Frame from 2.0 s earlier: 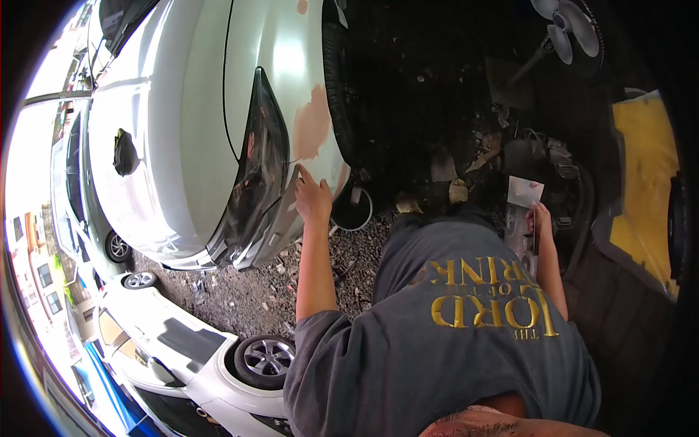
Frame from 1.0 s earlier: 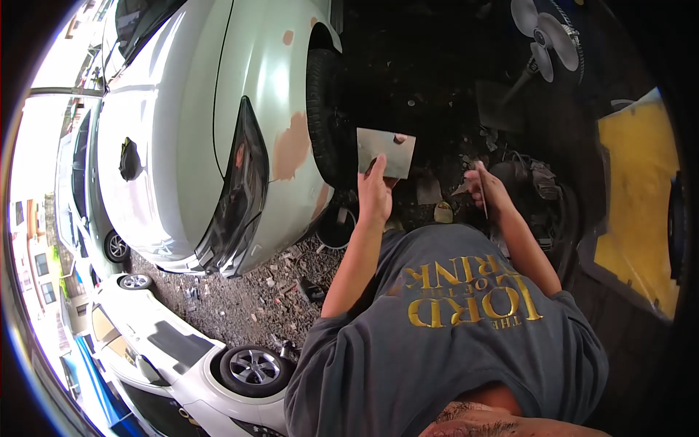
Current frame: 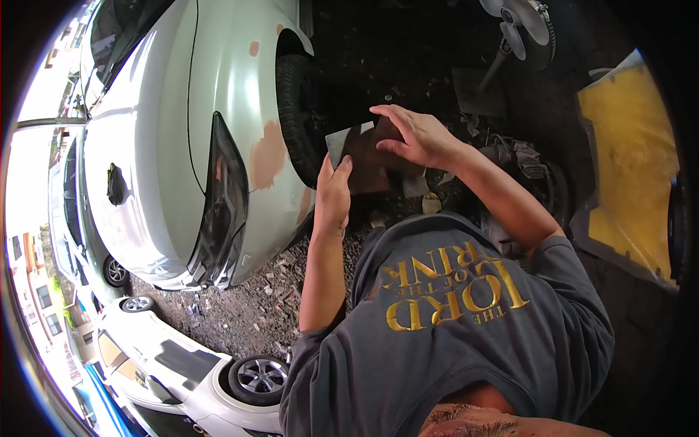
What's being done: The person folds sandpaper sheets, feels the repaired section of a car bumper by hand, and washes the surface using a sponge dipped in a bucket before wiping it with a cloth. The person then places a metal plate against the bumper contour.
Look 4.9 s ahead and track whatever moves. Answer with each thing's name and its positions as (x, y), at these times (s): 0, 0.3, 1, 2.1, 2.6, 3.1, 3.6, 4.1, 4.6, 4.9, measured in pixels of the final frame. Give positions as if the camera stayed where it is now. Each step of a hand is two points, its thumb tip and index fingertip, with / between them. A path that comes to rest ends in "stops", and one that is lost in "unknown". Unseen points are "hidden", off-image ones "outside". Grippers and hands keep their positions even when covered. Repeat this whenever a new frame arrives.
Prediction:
thin rectangular metal plate: (354, 153) (353, 142) (336, 183) (380, 145) (374, 155) (411, 125) (421, 129) (431, 153) (425, 162) (428, 161)
thin rectangular metal plate: (384, 145) (388, 153) (485, 186) (459, 111) (467, 104) (435, 184) (434, 155) (443, 134) (422, 136) (423, 132)
left hand: (349, 155)/(353, 144) (350, 147)/(350, 135) (331, 187)/(320, 176) (395, 153)/(393, 134) (393, 175)/(384, 151) (430, 144)/(397, 105) (446, 162)/(417, 126) (452, 169)/(421, 125) (447, 180)/(415, 136) (442, 174)/(412, 136)
right hand: (383, 144)/(376, 107) (390, 152)/(385, 115) (488, 171)/(489, 168) (486, 117)/(478, 111) (491, 100)/(478, 94) (442, 197)/(430, 174) (444, 157)/(432, 132) (451, 138)/(432, 127) (434, 143)/(420, 130) (431, 144)/(417, 131)

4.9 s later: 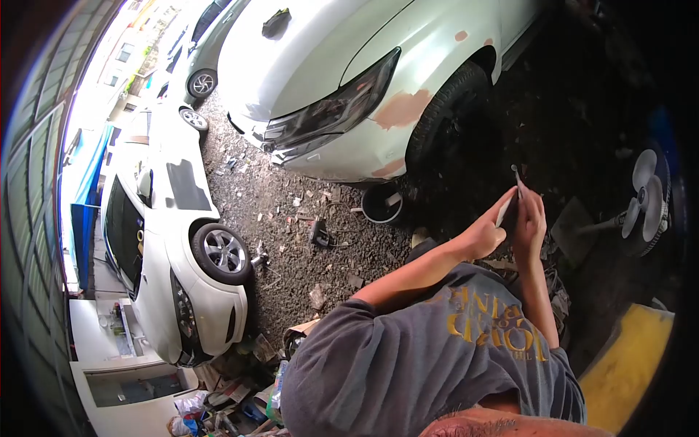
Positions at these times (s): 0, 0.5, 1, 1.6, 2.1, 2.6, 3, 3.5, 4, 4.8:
thin rectangular metal plate: (506, 209) (504, 213) (483, 210) (363, 217) (320, 223) (302, 228) (319, 239) (314, 236) (293, 236) (321, 233)
thin rectangular metal plate: (520, 189) (519, 198) (496, 192) (360, 227) (309, 249) (298, 254) (326, 222) (313, 243) (306, 271) (295, 277)
left hand: (505, 226)/(511, 183) (504, 233)/(512, 189) (477, 237)/(489, 190) (370, 240)/(363, 197) (328, 248)/(319, 210) (315, 247)/(293, 214) (332, 259)/(315, 219) (322, 258)/(310, 219) (278, 230)/(293, 226) (331, 256)/(319, 215)
right hand: (517, 201)/(517, 183) (518, 206)/(518, 191) (495, 203)/(495, 187) (364, 232)/(351, 216) (309, 248)/(299, 236) (304, 254)/(290, 246) (326, 229)/(322, 218) (314, 243)/(306, 233) (308, 268)/(299, 255) (299, 268)/(286, 257)

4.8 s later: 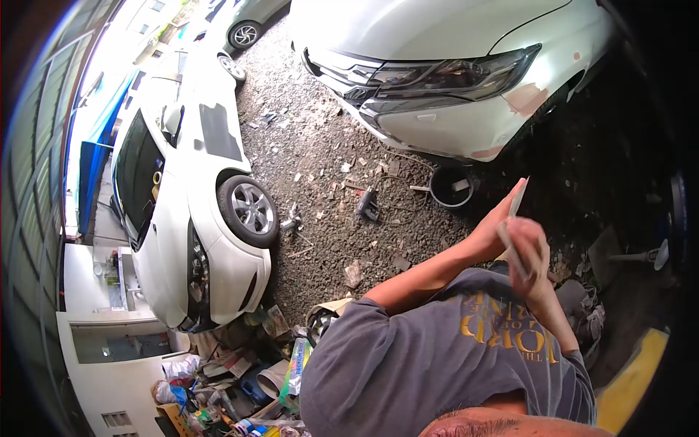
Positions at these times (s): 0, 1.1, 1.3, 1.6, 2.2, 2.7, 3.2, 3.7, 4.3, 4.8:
thin rectangular metal plate: (518, 201) (519, 207) (519, 228) (521, 211) (532, 238) (545, 225) (556, 225) (558, 229) (582, 214) (588, 230)
thin rectangular metal plate: (513, 250) (517, 242) (555, 210) (560, 250) (575, 210) (536, 273) (569, 242) (587, 262) (589, 214) (593, 233)
left hand: (520, 230)/(524, 180) (518, 238)/(525, 197) (516, 245)/(527, 213) (514, 202)/(519, 205) (529, 248)/(530, 242) (539, 233)/(543, 225) (547, 234)/(559, 231) (551, 239)/(558, 216) (584, 225)/(584, 213) (588, 244)/(590, 234)
right hand: (515, 238)/(513, 222) (518, 241)/(522, 226) (552, 216)/(554, 204) (551, 254)/(561, 240) (589, 201)/(591, 190) (548, 264)/(553, 254) (577, 265)/(578, 255) (590, 263)/(589, 262) (614, 251)/(616, 231) (604, 253)/(613, 229)

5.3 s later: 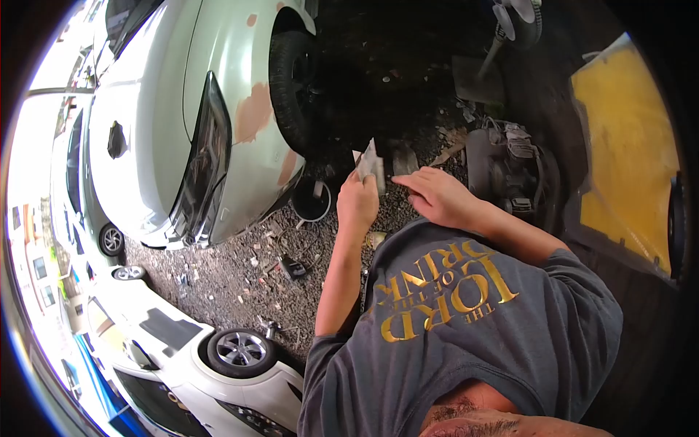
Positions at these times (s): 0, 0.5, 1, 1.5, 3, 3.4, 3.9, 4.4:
thin rectangular metal plate: (366, 162) (401, 151) (368, 149) (336, 185) (296, 183) (302, 194) (301, 194) (298, 190)
thin rectangular metal plate: (374, 173) (444, 125) (376, 236) (367, 231) (321, 191) (325, 186) (324, 187) (319, 188)
left hand: (368, 175)/(368, 172) (399, 162)/(404, 148) (363, 146)/(358, 134) (377, 212)/(323, 169) (320, 213)/(275, 157) (312, 219)/(284, 164) (329, 221)/(277, 173) (334, 214)/(283, 169)
right hand: (415, 198)/(399, 178) (463, 125)/(449, 121) (396, 243)/(358, 221) (378, 227)/(343, 219) (335, 197)/(317, 184) (329, 183)/(314, 166) (328, 185)/(314, 167) (326, 189)/(314, 173)

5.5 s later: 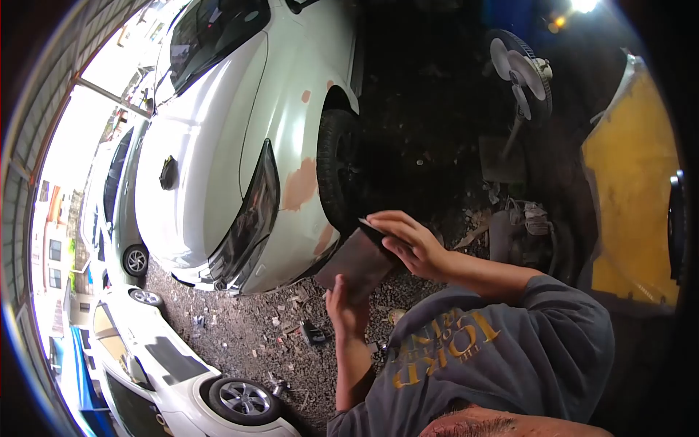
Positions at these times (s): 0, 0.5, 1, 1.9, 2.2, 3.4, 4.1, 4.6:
thin rectangular metal plate: (355, 267) (355, 278) (365, 273) (348, 273) (354, 282) (382, 256) (404, 202) (378, 271)
thin rectangular metal plate: (381, 232) (378, 269) (376, 264) (395, 271) (387, 223) (411, 259) (432, 216) (410, 274)
left hand: (337, 277)/(344, 263) (350, 277)/(340, 265) (384, 276)/(360, 251) (330, 278)/(344, 265) (338, 287)/(342, 278) (362, 258)/(369, 259) (408, 279)/(404, 264) (384, 274)/(377, 261)
right hand: (384, 241)/(374, 223) (378, 279)/(365, 265) (380, 271)/(362, 250) (393, 277)/(381, 264) (387, 221)/(384, 205) (405, 239)/(404, 243) (435, 190)/(425, 201) (406, 245)/(393, 257)

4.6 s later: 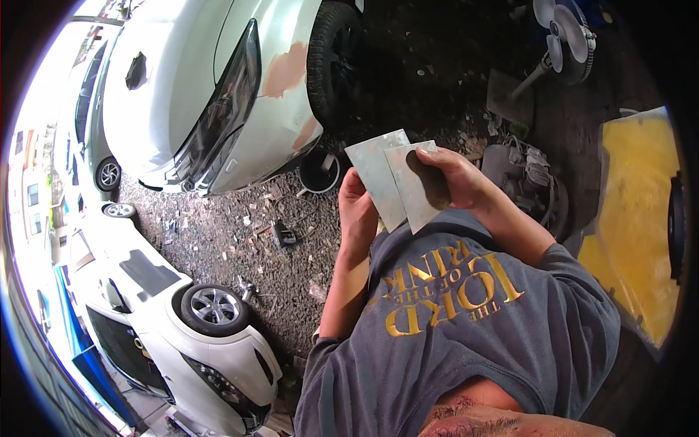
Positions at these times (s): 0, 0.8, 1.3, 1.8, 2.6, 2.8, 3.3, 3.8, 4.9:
thin rectangular metal plate: (378, 175) (382, 157) (323, 163) (264, 187) (170, 70) (181, 61) (188, 57) stops
thin rectangular metal plate: (418, 186) (418, 171) (351, 178) (292, 199) (171, 70) (182, 62) (188, 57) stops
left hand: (384, 180)/(377, 162) (387, 217)/(389, 207) (280, 293)/(309, 266) (299, 224)/(305, 210) (160, 78)/(169, 68) (171, 66)/(181, 58) (177, 59)/(187, 51) stops
right hand: (421, 148)/(398, 161) (422, 137)/(402, 149) (357, 156)/(346, 162) (288, 176)/(279, 180) (284, 122)/(283, 100) (279, 119)/(278, 96) (274, 119)/(272, 98) (265, 116)/(262, 95) (277, 114)/(280, 91)

